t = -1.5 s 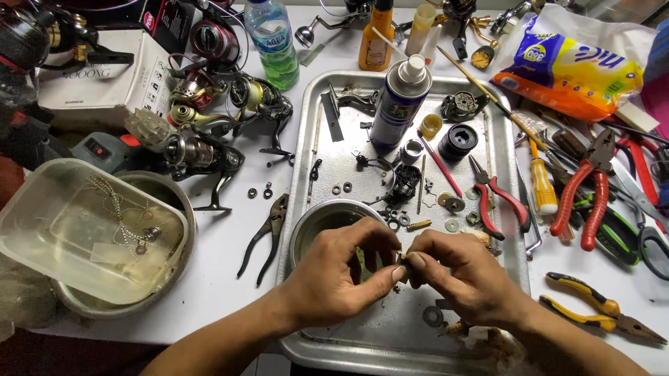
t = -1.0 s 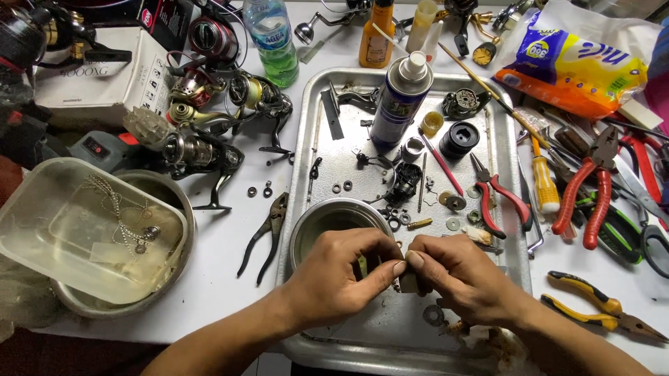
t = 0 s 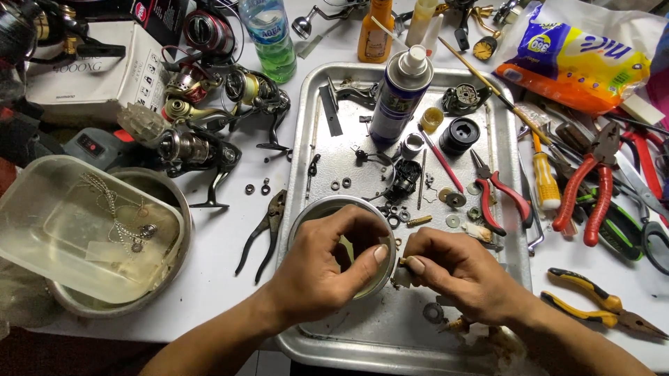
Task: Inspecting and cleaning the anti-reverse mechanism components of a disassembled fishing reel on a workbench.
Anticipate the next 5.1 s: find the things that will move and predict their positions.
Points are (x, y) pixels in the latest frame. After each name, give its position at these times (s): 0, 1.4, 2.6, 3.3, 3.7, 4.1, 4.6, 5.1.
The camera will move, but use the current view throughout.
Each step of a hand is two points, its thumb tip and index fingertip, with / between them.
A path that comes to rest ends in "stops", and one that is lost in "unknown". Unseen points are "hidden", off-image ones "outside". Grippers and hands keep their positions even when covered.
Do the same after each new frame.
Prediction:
red and black round-nose pliers: (495, 190) (495, 190) (495, 190) (495, 190) (494, 189) (493, 189) (542, 188) (491, 251)
left hand: (383, 254)/(388, 236) (400, 268)/(394, 270) (403, 266)/(406, 267) (398, 265)/(400, 265) (397, 263)/(399, 265) (395, 261)/(397, 263) stops
right hand: (410, 263)/(411, 277) (409, 269)/(407, 268) (411, 265)/(414, 259) (472, 200)/(501, 171) (477, 212)/(513, 187) (487, 206)/(519, 197) (554, 215)/(560, 220) (509, 254)/(475, 226)

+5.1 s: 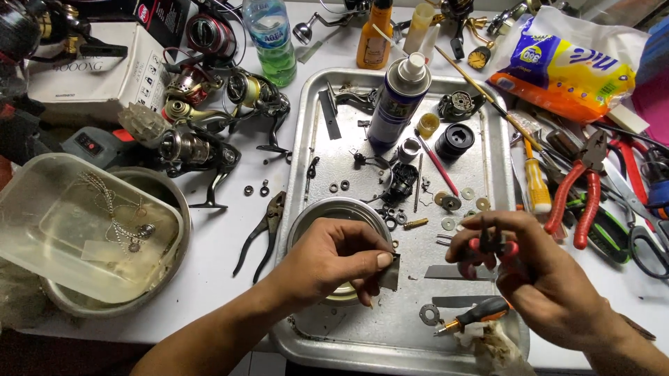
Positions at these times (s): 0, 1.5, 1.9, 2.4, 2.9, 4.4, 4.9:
red and black round-nose pliers: (489, 247) (456, 266) (460, 258) stops
right hand: (503, 253)/(471, 227) (470, 256)/(476, 247) (482, 240)/(488, 250) (485, 241)/(486, 252) (485, 245)/(483, 254) (485, 243)/(486, 257) (478, 235)/(488, 254)

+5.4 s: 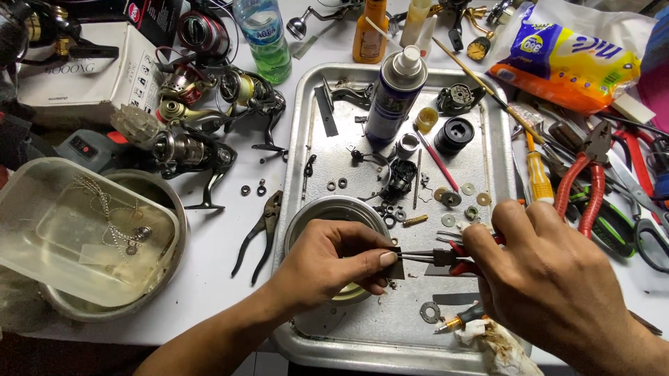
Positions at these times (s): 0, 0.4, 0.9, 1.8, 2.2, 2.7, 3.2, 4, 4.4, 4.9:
right hand: (488, 248)/(489, 250) (483, 245)/(492, 253) (463, 246)/(485, 252) (484, 248)/(491, 250) (478, 249)/(491, 252) (486, 242)/(492, 251) (480, 242)/(487, 255) (473, 247)/(484, 252) (476, 246)/(483, 254) (482, 247)/(483, 252)

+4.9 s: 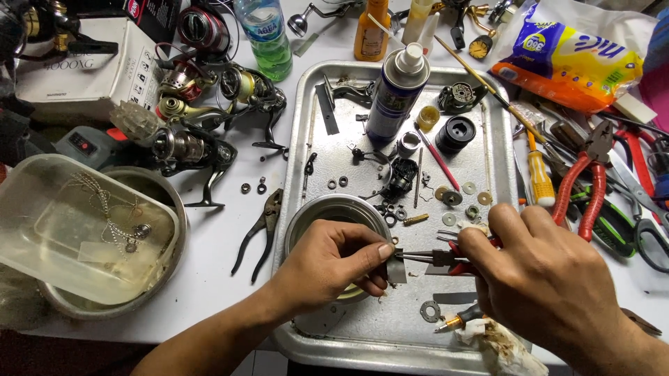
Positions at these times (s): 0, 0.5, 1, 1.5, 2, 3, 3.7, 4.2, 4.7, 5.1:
red and black round-nose pliers: (456, 259) (452, 258) (451, 259) (443, 304) (376, 340) (435, 267) (446, 261) stops
small piece of dark sandpaper: (395, 268) (393, 266) (393, 264) (382, 242) (376, 238) (370, 234) (366, 241) hidden hidden hidden
tiny metal reel part: (398, 253) (395, 251) (396, 252) hidden hidden hidden hidden hidden (413, 224) (402, 235)
left hand: (393, 250)/(397, 260) (389, 248)/(394, 258) (390, 248)/(395, 256) (374, 230)/(381, 232) (368, 225)/(375, 228) (361, 223)/(363, 229) (361, 226)/(356, 233) (384, 238)/(394, 232) (409, 245)/(409, 220) (401, 242)/(397, 231)
right hand: (484, 246)/(484, 250) (481, 243)/(482, 249) (480, 242)/(481, 251) (456, 308)/(451, 285) (378, 317)/(387, 318) (441, 277)/(445, 250) (380, 314)/(388, 321) (431, 244)/(428, 236) (427, 235)/(444, 223) (411, 243)/(428, 233)

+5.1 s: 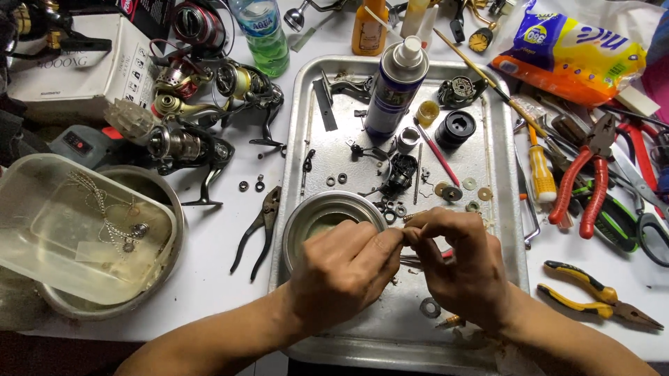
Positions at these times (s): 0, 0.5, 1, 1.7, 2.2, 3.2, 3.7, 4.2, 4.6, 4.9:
tiny metal reel part: (403, 233) (408, 233) (408, 236) (399, 233) (402, 235) (412, 254) (409, 254) (408, 248) (415, 243) (408, 249)
left hand: (402, 240)/(398, 229) (401, 243)/(406, 232) (401, 244)/(405, 236) (394, 239)/(399, 236) (398, 243)/(402, 238) (403, 258)/(399, 255) (407, 256)/(405, 258) (407, 252)/(402, 259) (395, 256)/(398, 248) (405, 252)/(403, 255)
right hand: (413, 241)/(430, 231) (414, 244)/(419, 229) (413, 247)/(415, 230) (411, 252)/(405, 228) (420, 255)/(402, 230) (423, 256)/(421, 233) (415, 259)/(416, 249) (413, 255)/(412, 243) (426, 247)/(420, 241) (410, 256)/(411, 244)

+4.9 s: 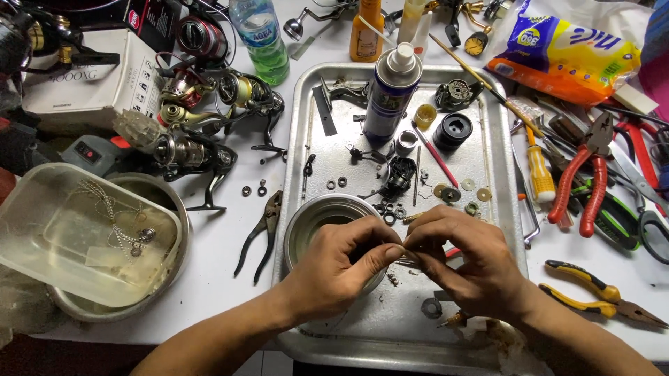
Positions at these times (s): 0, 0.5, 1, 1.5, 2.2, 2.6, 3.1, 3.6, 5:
tiny metal reel part: (405, 249) (408, 255) (410, 276) (410, 294) (408, 262) (407, 255) (407, 252) (401, 251) (408, 254)
left hand: (401, 252)/(400, 255) (401, 259)/(407, 252) (406, 286)/(404, 272) (410, 304)/(407, 287) (400, 256)/(402, 261) (402, 256)/(401, 258) (398, 260)/(401, 250) (393, 257)/(401, 251) (399, 261)/(406, 255)
right hand: (407, 256)/(408, 244) (424, 240)/(425, 225) (423, 249)/(421, 233) (417, 258)/(419, 238) (417, 271)/(418, 248) (410, 263)/(410, 249) (413, 255)/(411, 243) (408, 257)/(407, 242) (412, 256)/(415, 246)

